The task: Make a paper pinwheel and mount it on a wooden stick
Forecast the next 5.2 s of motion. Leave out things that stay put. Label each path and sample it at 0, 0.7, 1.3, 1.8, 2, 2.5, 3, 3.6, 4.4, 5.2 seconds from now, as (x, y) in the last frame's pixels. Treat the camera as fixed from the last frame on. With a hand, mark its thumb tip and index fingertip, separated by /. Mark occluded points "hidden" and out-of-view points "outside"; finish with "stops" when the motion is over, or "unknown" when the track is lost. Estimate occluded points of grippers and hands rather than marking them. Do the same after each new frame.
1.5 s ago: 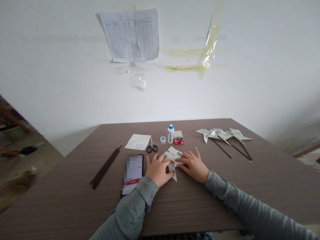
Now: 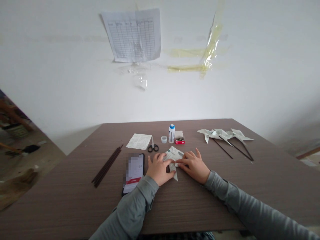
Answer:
left hand: (172, 173)/(174, 164) (173, 173)/(174, 164) (172, 171)/(175, 163) (172, 172)/(174, 160) (172, 172)/(174, 162) (172, 172)/(173, 159) (172, 171)/(173, 160) (172, 172)/(174, 160) (172, 172)/(173, 158) (167, 168)/(170, 155)
right hand: (178, 163)/(173, 163) (179, 162)/(173, 163) (178, 162)/(173, 163) (177, 162)/(173, 164) (177, 162)/(173, 163) (178, 162)/(173, 162) (178, 162)/(172, 162) (178, 161)/(173, 163) (180, 158)/(173, 159) (186, 161)/(174, 155)

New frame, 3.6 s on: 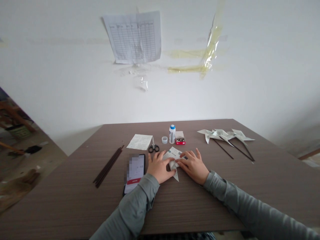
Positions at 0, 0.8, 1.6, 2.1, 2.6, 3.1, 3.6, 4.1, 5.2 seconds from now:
white glue bottle with blue top: (172, 135) (172, 135) (172, 135) (172, 135) (172, 135) (172, 135) (171, 135) (175, 133) (181, 146)
left hand: (173, 172)/(174, 160) (173, 172)/(174, 158) (168, 168)/(171, 156) (165, 165)/(167, 153) (164, 165)/(167, 160) (163, 165)/(167, 159) (163, 165)/(166, 158) (162, 164)/(165, 158) (163, 164)/(169, 159)
right hand: (179, 162)/(174, 163) (181, 159)/(174, 159) (187, 162)/(175, 155) (186, 162)/(178, 154) (186, 156)/(179, 150) (176, 143)/(170, 138) (175, 139)/(166, 136) (180, 136)/(169, 132) (175, 149)/(182, 152)

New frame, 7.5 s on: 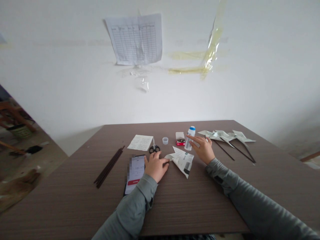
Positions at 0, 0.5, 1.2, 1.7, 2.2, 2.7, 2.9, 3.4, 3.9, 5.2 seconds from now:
white glue bottle with blue top: (190, 139) (190, 141) (190, 141) (189, 141) (181, 135) (172, 133) (172, 133) (171, 135) stops
left hand: (165, 164)/(169, 161) (164, 164)/(169, 162) (164, 164)/(169, 162) (164, 164)/(169, 162) (164, 164)/(168, 161) (163, 165)/(167, 161) (163, 165)/(168, 161) (163, 165)/(167, 161) (163, 164)/(168, 161) (173, 165)/(169, 159)
right hand: (190, 140)/(185, 137) (190, 144)/(185, 143) (185, 142)/(195, 139) (184, 141)/(190, 139) (177, 136)/(182, 132) (169, 135)/(173, 131) (169, 134)/(172, 130) (170, 137)/(171, 134) (178, 141)/(178, 137) (185, 173)/(181, 170)

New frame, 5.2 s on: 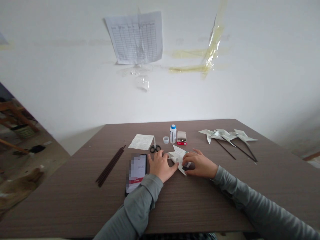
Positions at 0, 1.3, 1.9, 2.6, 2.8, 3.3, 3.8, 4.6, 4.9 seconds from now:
left hand: (174, 164)/(170, 158) (173, 168)/(171, 159) (174, 168)/(173, 156) (176, 169)/(177, 158) stops
right hand: (186, 172)/(182, 168) (183, 156)/(180, 157) (183, 159)/(180, 160) (183, 159)/(180, 161) (183, 159)/(180, 161) (183, 159)/(177, 159) (182, 161)/(177, 160) (182, 159)/(177, 160) (183, 159)/(177, 159)

